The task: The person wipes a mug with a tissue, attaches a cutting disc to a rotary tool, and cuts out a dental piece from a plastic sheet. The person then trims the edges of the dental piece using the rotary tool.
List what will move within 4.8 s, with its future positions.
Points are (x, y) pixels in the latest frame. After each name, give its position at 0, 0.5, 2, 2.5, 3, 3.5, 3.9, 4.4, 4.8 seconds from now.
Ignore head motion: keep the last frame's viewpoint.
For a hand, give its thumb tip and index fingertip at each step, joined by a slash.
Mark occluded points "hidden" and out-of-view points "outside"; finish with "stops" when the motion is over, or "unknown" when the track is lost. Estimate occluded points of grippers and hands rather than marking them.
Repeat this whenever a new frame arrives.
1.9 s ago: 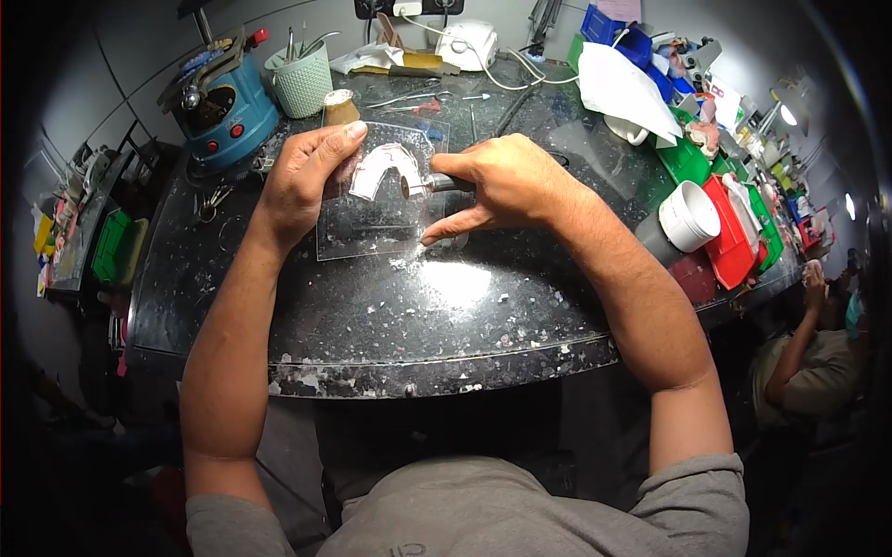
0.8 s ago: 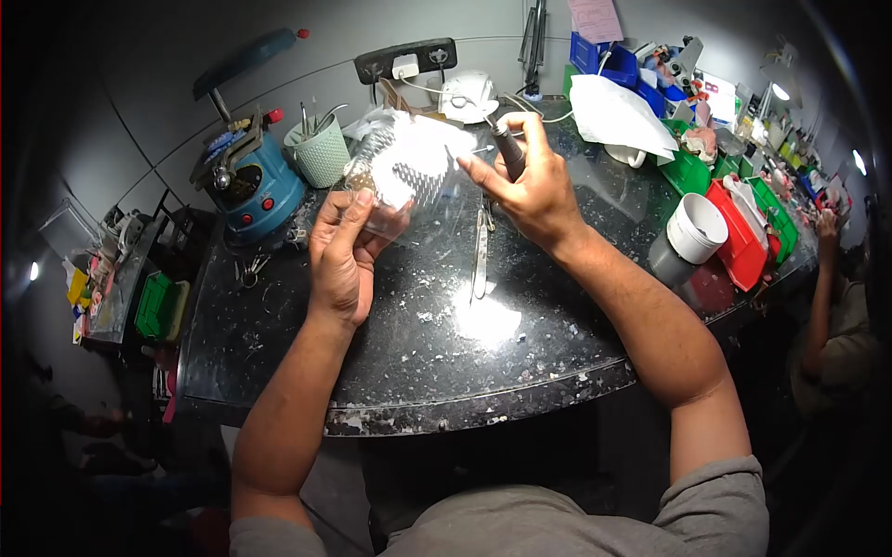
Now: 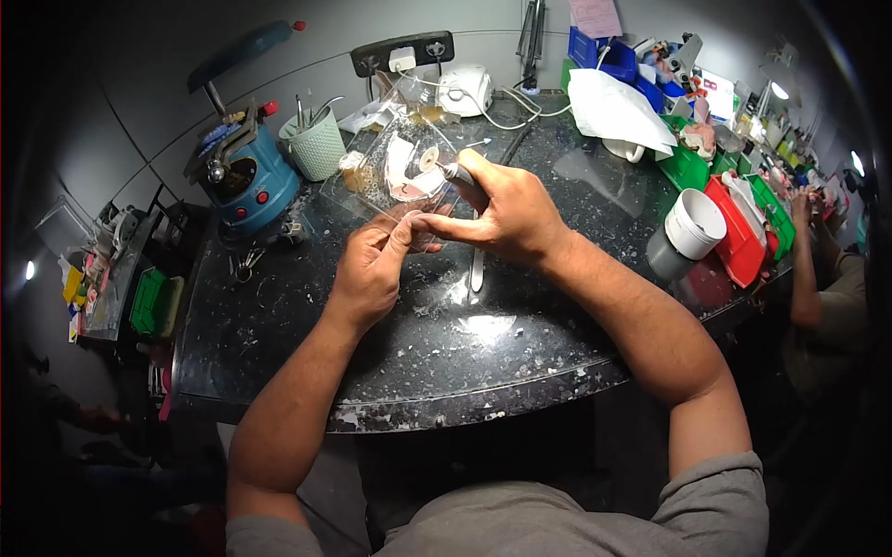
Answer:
rotary tool with cutting disc: (468, 185) (470, 186) (469, 193) (468, 196) (468, 198) (468, 200) (466, 200) (471, 205) (472, 208)
clear plastic sheet: (404, 164) (409, 172) (409, 179) (408, 182) (410, 183) (409, 183) (409, 184) (419, 206) (420, 206)
U-shaped dental piece: (407, 168) (413, 172) (415, 179) (415, 180) (415, 181) (414, 182) (415, 183) (416, 206) (418, 209)
left hand: (411, 218)/(435, 204) (415, 221)/(439, 214) (422, 223)/(435, 208) (420, 226)/(434, 217) (418, 229)/(434, 219) (419, 231)/(433, 219) (419, 229)/(434, 222) (395, 228)/(407, 251) (397, 232)/(407, 255)
right hand: (424, 223)/(462, 181) (423, 224)/(466, 188) (422, 229)/(468, 200) (424, 231)/(467, 204) (426, 229)/(468, 207) (426, 229)/(473, 211) (427, 232)/(473, 212) (444, 251)/(471, 204) (444, 253)/(474, 209)

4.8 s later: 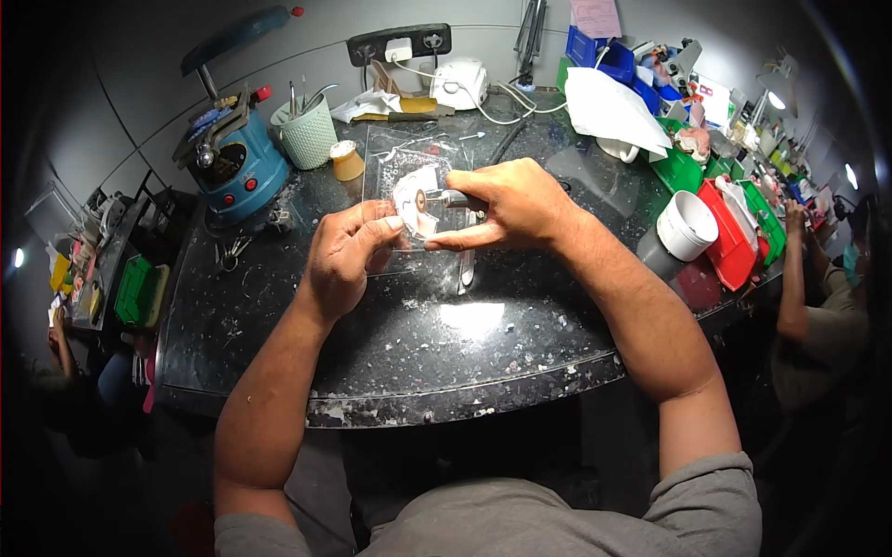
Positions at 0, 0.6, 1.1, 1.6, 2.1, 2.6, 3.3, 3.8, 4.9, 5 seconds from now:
rotary tool with cutting disc: (466, 201) (472, 196) (486, 176) (482, 182) stops
left hand: (389, 222)/(398, 246) (385, 216)/(398, 243) (370, 213)/(384, 243) (381, 223)/(384, 251) stops
right hand: (436, 245)/(468, 202) (441, 242)/(469, 196) (456, 227)/(486, 178) (455, 232)/(485, 180) stops

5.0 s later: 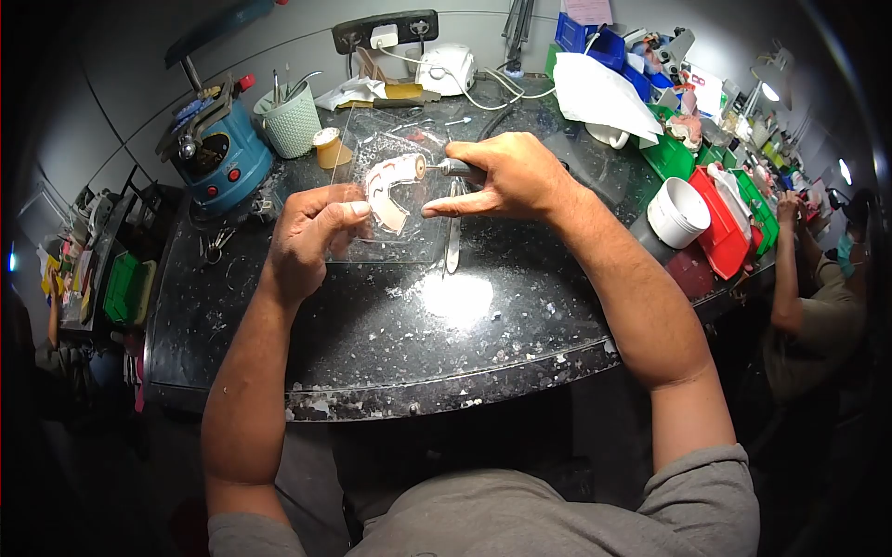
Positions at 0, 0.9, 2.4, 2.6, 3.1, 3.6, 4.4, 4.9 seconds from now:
rotary tool with cutting disc: (464, 168) (462, 172) (464, 170) (469, 153) (454, 154) (452, 158) stops
clear plastic sheet: (390, 188) (389, 189) (391, 189) (386, 162) (395, 150) stops
U-shaped dental piece: (386, 191) (386, 192) (388, 192) (383, 151) (394, 149) (394, 152) (390, 151) (401, 158)
left hand: (357, 206)/(365, 234) (357, 204)/(364, 233) (357, 207)/(362, 237) (365, 189)/(386, 208) (394, 203)/(414, 191) (397, 207)/(408, 201) (398, 203)/(413, 201) (400, 214)/(416, 209)
right hand: (434, 215)/(464, 173) (432, 216)/(462, 176) (435, 216)/(463, 171) (426, 193)/(462, 156) (410, 181)/(447, 156) (417, 186)/(441, 155) (404, 188)/(444, 161) (402, 187)/(439, 159)

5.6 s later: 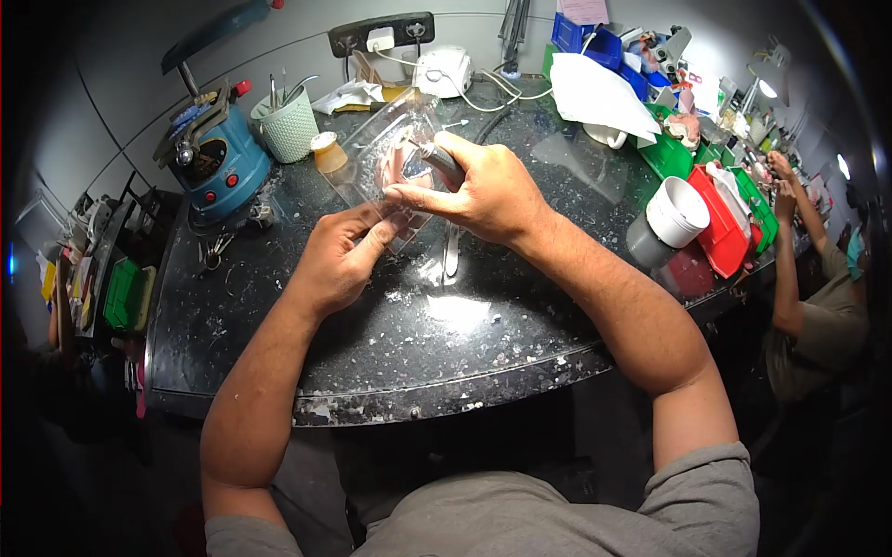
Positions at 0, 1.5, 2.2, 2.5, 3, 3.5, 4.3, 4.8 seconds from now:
rotary tool with cutting disc: (445, 164) (494, 168) (472, 151) (460, 157) (456, 164) (457, 172) stops
clear plastic sheet: (390, 164) (389, 155) (419, 159) stops
U-shaped dental piece: (399, 164) (394, 188) (383, 194) (387, 202) (398, 200) stops
left hand: (394, 219)/(413, 211) (401, 210)/(414, 190) (377, 193)/(386, 173) (379, 195)/(384, 179) (396, 211)/(396, 184) (392, 217)/(391, 185) (393, 211)/(394, 185) (393, 207)/(394, 186)
right hand: (401, 197)/(437, 167) (460, 118)/(453, 133) (435, 189)/(457, 148) (438, 178)/(455, 154) (427, 207)/(465, 166) (428, 206)/(467, 172) (425, 212)/(464, 175) (423, 211)/(463, 175)

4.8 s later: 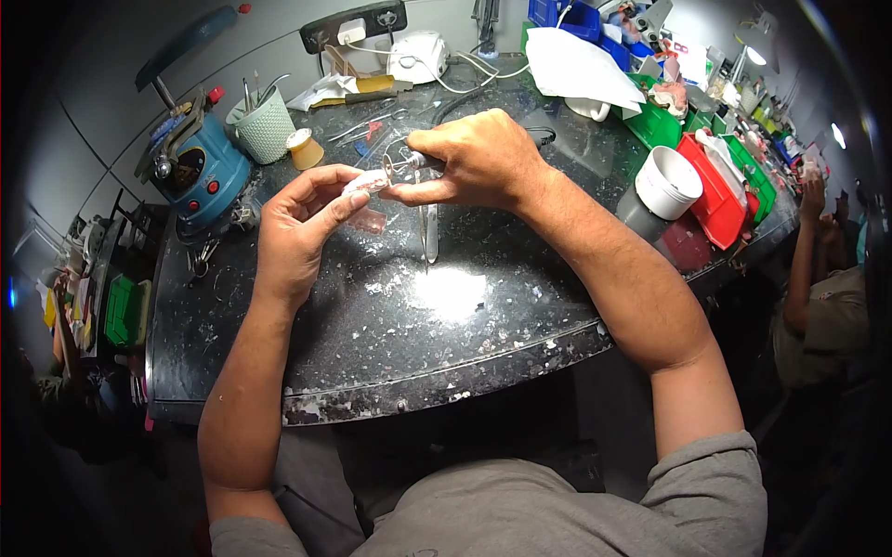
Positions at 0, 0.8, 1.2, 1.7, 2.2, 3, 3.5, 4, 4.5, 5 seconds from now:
right hand: (393, 199)/(434, 158) (396, 195)/(435, 158) (396, 193)/(438, 159) (395, 194)/(437, 159) (394, 196)/(437, 159) (392, 192)/(414, 147) (392, 194)/(420, 151) (396, 190)/(434, 159) (396, 190)/(435, 160) (401, 191)/(425, 158)

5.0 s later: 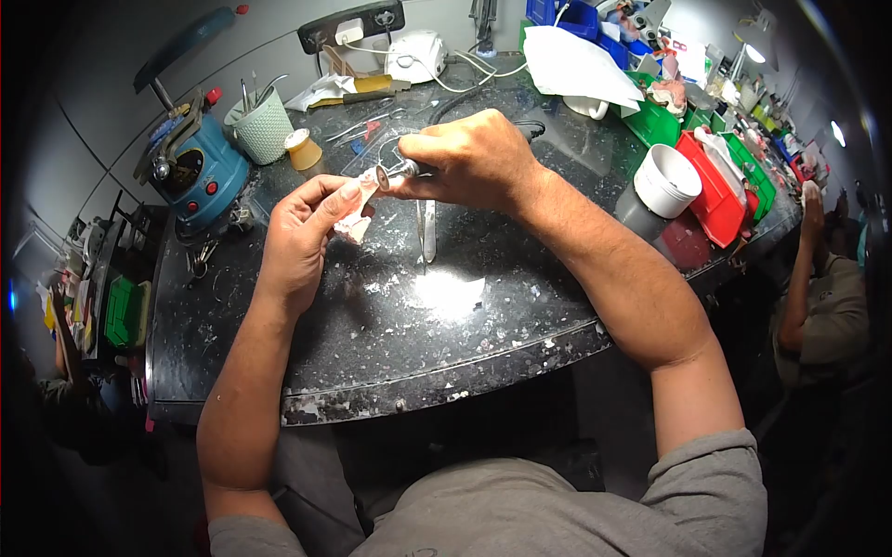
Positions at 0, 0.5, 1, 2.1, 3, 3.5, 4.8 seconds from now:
rotary tool with cutting disc: (418, 167) (416, 169) (420, 163) (476, 86) (417, 165) (421, 174) (418, 181)
U-shaped dental piece: (354, 207) (352, 208) (351, 206) (388, 230) (356, 183) stops
left hand: (350, 187)/(362, 187) (347, 190)/(364, 195) (337, 194)/(372, 190) (383, 215)/(387, 198) (346, 191)/(342, 170) (353, 198)/(346, 171) (343, 189)/(337, 175)
right hand: (398, 191)/(422, 157) (388, 196)/(425, 163) (391, 195)/(418, 162) (442, 97)/(454, 89) (395, 210)/(430, 166) (393, 213)/(434, 171) (393, 219)/(434, 176)

